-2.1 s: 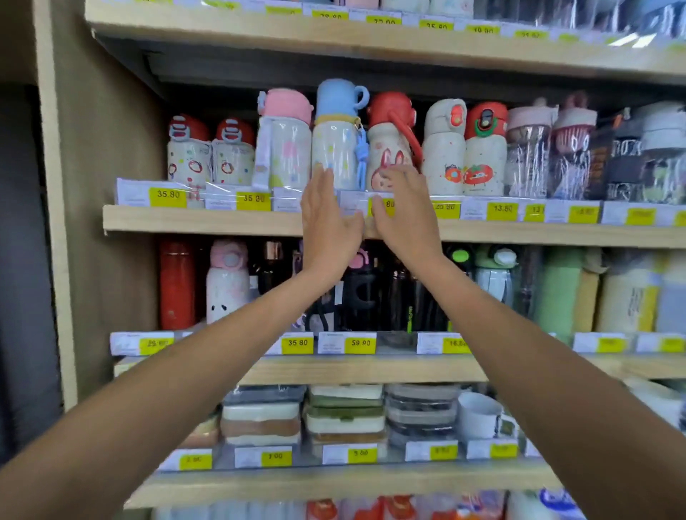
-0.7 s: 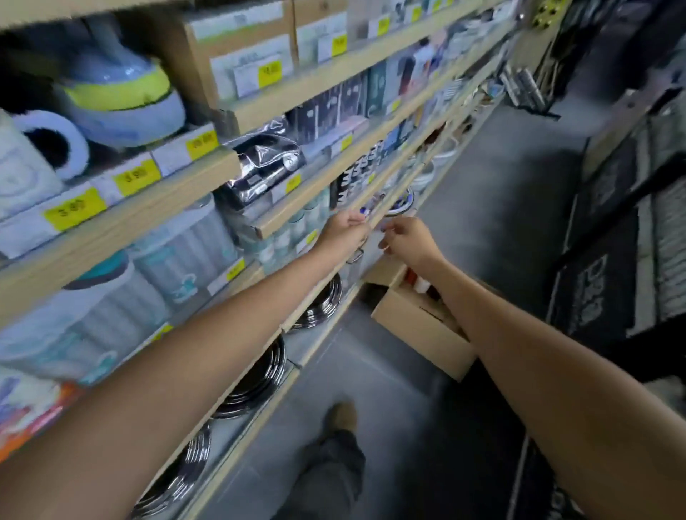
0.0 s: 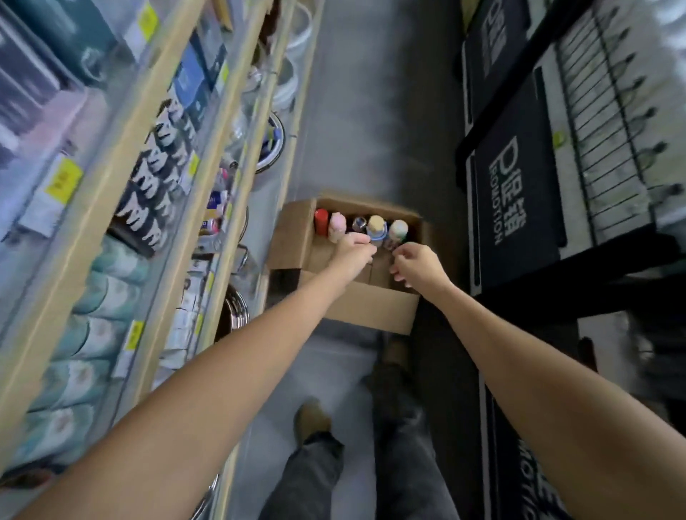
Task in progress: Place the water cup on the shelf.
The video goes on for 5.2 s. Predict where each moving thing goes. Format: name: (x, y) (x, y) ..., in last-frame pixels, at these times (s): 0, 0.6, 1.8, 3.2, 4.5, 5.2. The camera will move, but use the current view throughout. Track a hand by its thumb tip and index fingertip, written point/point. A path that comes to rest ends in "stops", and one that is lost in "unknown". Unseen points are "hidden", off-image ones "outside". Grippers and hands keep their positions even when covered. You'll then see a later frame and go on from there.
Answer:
white bottle with green stripes and teal latch: (397, 234) (397, 234) (402, 231) (220, 512) hidden hidden
left hand: (374, 248)/(370, 241) (416, 222)/(412, 219) (399, 237)/(398, 229) (178, 513)/(170, 511) unknown
right hand: (398, 257)/(390, 262) (425, 223)/(426, 220) (398, 239)/(405, 227) (220, 519)/(167, 488) unknown

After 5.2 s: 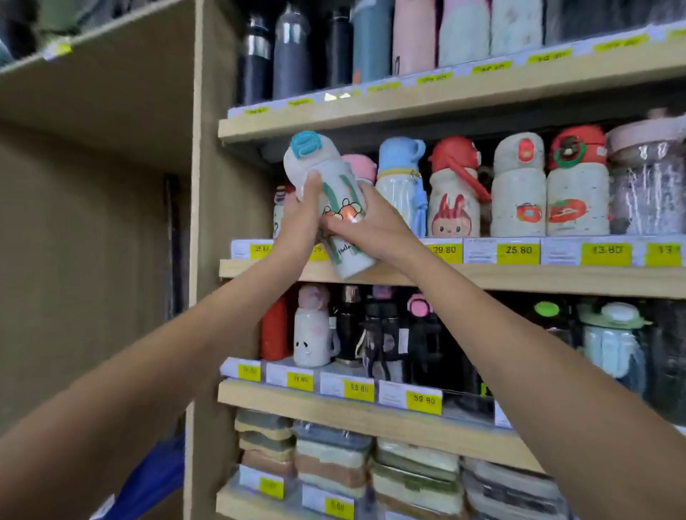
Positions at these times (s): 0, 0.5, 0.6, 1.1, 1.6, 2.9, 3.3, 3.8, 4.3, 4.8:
white bottle with green stripes and teal latch: (331, 204) (275, 174) (270, 168) (300, 198) (312, 198) hidden hidden hidden hidden hidden
left hand: (318, 176)/(335, 189) (297, 169)/(268, 181) (290, 171)/(260, 172) (314, 201)/(295, 190) (328, 205)/(297, 199) outside unknown
right hand: (317, 219)/(336, 197) (279, 213)/(304, 151) (288, 198)/(311, 155) (335, 218)/(353, 176) (339, 221)/(355, 183) outside unknown

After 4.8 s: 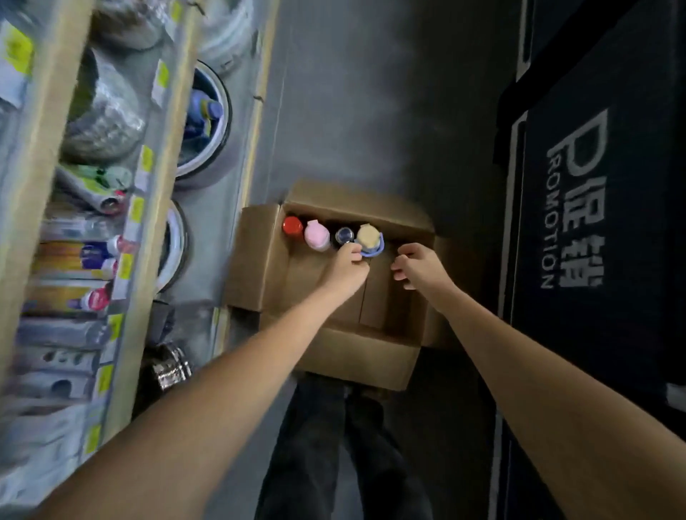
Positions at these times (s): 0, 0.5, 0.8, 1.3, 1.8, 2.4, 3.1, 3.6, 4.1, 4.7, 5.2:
white bottle with yellow lid and blue strap: (369, 240) (371, 242) (376, 244) (381, 251) (375, 264) (243, 345) hidden hidden hidden hidden hidden
left hand: (364, 269)/(368, 253) (363, 245)/(362, 232) (361, 246)/(360, 229) (362, 268)/(374, 250) (365, 282)/(366, 256) (252, 373)/(212, 327) unknown
right hand: (393, 255)/(394, 249) (377, 249)/(377, 245) (368, 250)/(378, 236) (373, 255)/(388, 238) (372, 263)/(383, 248) (191, 364)/(204, 310) unknown

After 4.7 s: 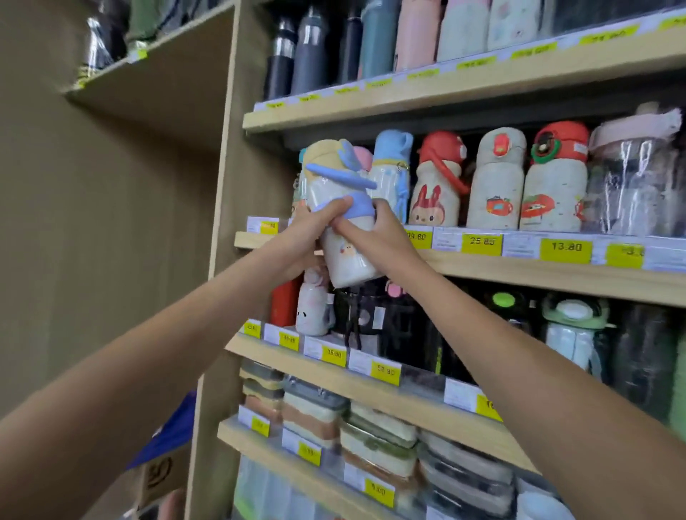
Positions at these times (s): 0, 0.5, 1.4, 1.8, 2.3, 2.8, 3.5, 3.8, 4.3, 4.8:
white bottle with yellow lid and blue strap: (343, 212) (278, 167) (281, 190) (283, 192) (277, 187) (277, 187) hidden hidden hidden hidden
left hand: (354, 200)/(342, 208) (285, 165)/(268, 159) (288, 187)/(274, 184) (290, 195)/(275, 186) (296, 211)/(273, 192) (452, 310)/(446, 285) unknown
right hand: (330, 214)/(353, 209) (276, 178)/(296, 160) (309, 206)/(317, 186) (308, 209)/(316, 188) (308, 220)/(316, 198) (513, 321)/(511, 299) unknown

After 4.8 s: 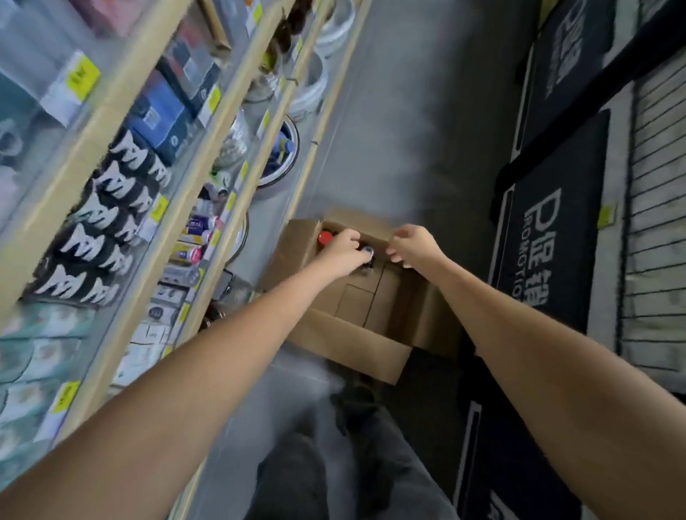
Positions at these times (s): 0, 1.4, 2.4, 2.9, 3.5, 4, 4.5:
black flask with steel cap: (367, 257) (369, 257) (334, 280) (204, 387) outside hidden hidden
left hand: (372, 255)/(360, 238) (358, 263)/(362, 252) (338, 286)/(325, 268) (204, 388)/(190, 379) outside unknown
right hand: (394, 243)/(387, 241) (361, 262)/(371, 252) (329, 258)/(332, 257) (149, 377)/(180, 370) outside unknown

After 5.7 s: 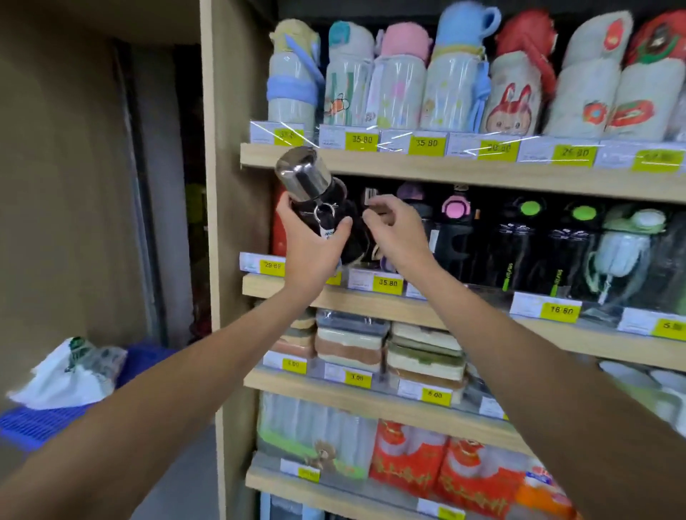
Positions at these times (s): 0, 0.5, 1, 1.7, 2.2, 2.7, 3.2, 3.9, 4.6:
black flask with steel cap: (325, 209) (368, 221) (358, 221) (365, 222) (363, 223) (363, 223) hidden hidden hidden
left hand: (348, 220)/(294, 192) (380, 246)/(353, 202) (376, 229)/(344, 207) (377, 236)/(347, 211) (392, 250)/(345, 218) (673, 393)/(650, 368) outside unknown
right hand: (366, 214)/(363, 206) (405, 242)/(445, 213) (394, 251)/(430, 220) (401, 260)/(428, 226) (427, 255)/(450, 226) outside outside unknown

